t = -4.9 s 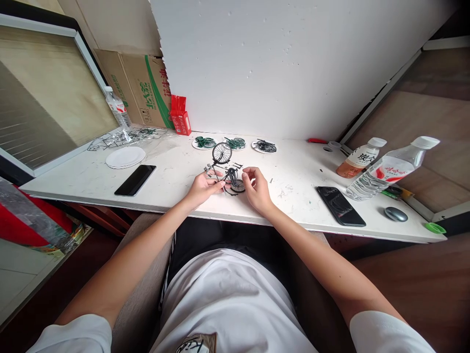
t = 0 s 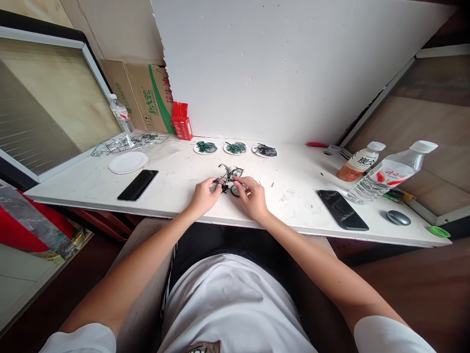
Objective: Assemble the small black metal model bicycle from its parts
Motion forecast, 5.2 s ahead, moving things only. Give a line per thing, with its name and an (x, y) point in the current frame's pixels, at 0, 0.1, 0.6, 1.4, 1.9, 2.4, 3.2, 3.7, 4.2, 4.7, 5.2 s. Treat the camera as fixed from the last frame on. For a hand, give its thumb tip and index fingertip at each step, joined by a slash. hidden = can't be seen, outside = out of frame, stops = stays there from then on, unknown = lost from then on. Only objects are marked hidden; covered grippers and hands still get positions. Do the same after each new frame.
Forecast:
right hand: (235, 182)/(230, 179) (234, 183)/(229, 180) (234, 185)/(229, 183) (232, 186)/(227, 184) (231, 188)/(226, 185) (231, 187)/(226, 187) (231, 190)/(229, 189) stops

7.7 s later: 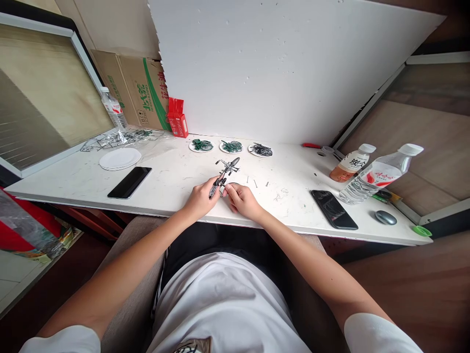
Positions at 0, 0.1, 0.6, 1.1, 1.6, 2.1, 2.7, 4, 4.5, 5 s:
black model bicycle frame with front wheel: (222, 176) (223, 176) (223, 176) (226, 171) (228, 169) (227, 169) (228, 171) (222, 166) (227, 168) (230, 168)
mini screwdriver with black handle: hidden hidden hidden hidden hidden hidden hidden (235, 185) (248, 180) (251, 178)
left hand: (218, 188)/(223, 176) (218, 188)/(223, 176) (220, 187)/(224, 175) (221, 185)/(227, 169) (220, 185)/(228, 165) (221, 185)/(229, 164) (220, 186)/(228, 168) (221, 175)/(220, 160) (224, 178)/(225, 165) (225, 181)/(226, 168)
right hand: (227, 185)/(225, 197) (227, 184)/(226, 197) (225, 186)/(223, 193) (229, 183)/(225, 193) (229, 181)/(229, 196) (232, 180)/(229, 196) (228, 186)/(228, 196) (227, 186)/(225, 185) (237, 178)/(236, 177) (240, 174)/(239, 176)

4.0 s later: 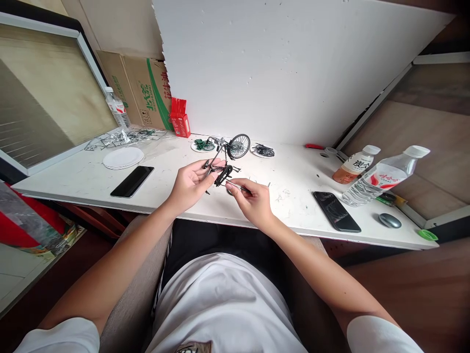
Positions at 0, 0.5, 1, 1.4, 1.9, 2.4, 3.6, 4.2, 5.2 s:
mini screwdriver with black handle: (236, 185) (250, 180) (253, 179) (252, 179) (249, 177) (249, 179) (253, 185) (253, 188) (247, 188)
left hand: (222, 175)/(221, 160) (225, 178)/(226, 166) (226, 181)/(228, 168) (225, 182)/(225, 172) (224, 181)/(223, 171) (224, 178)/(225, 168) (232, 186)/(228, 180) (232, 192)/(229, 186) (228, 180)/(221, 175)
right hand: (228, 186)/(227, 185) (239, 178)/(237, 177) (242, 174)/(241, 176) (242, 176)/(241, 177) (242, 175)/(241, 180) (238, 179)/(239, 177) (236, 184)/(240, 183) (236, 188)/(243, 187) (232, 185)/(233, 186)

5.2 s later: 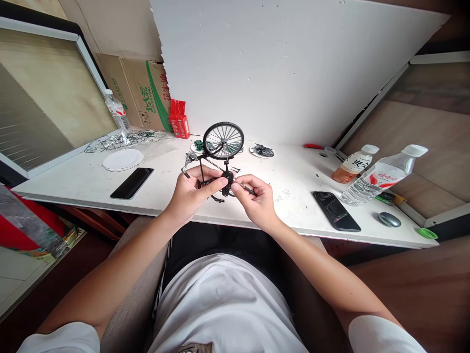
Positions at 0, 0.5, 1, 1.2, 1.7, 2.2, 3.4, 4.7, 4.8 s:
black model bicycle frame with front wheel: (217, 168) (215, 166) (214, 165) (217, 166) (206, 164) (208, 173) (214, 180) stops
left hand: (227, 180)/(220, 176) (224, 174)/(218, 172) (223, 172)/(218, 171) (226, 175)/(219, 173) (216, 168)/(210, 167) (217, 176)/(213, 176) (220, 183)/(219, 183) stops
right hand: (232, 186)/(232, 187) (228, 188)/(228, 188) (227, 190)/(227, 194) (227, 192)/(228, 195) (239, 173)/(241, 186) (248, 182)/(250, 186) (258, 180)/(251, 179) (251, 181)/(252, 184) (251, 181)/(250, 183)

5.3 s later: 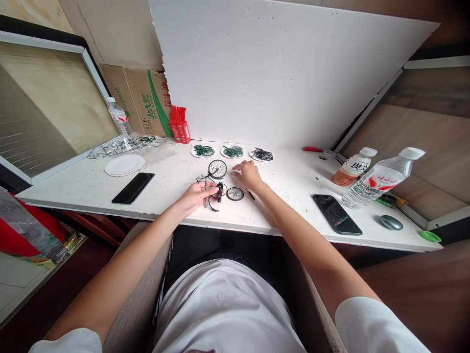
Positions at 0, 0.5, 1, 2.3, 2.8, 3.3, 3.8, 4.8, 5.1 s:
black model bicycle frame with front wheel: (213, 184) (214, 185) (210, 179) (199, 176) (199, 176) (199, 176) (201, 174) (208, 174) (210, 176)
small black two-pronged bicycle part: (236, 173) (239, 175) (268, 181) hidden hidden hidden hidden (262, 185) (262, 185)
left hand: (220, 189)/(216, 187) (220, 189)/(216, 187) (214, 185)/(211, 182) (206, 180)/(203, 178) (206, 180)/(203, 178) (205, 181)/(203, 177) (207, 181)/(204, 177) (216, 188)/(212, 178) (217, 189)/(214, 179)
right hand: (234, 172)/(233, 170) (238, 173)/(238, 176) (265, 177)/(267, 181) (260, 194)/(260, 193) (258, 190)/(259, 190) (262, 192)/(264, 196) (250, 185)/(249, 185) (221, 208)/(222, 208) (221, 208)/(222, 207)

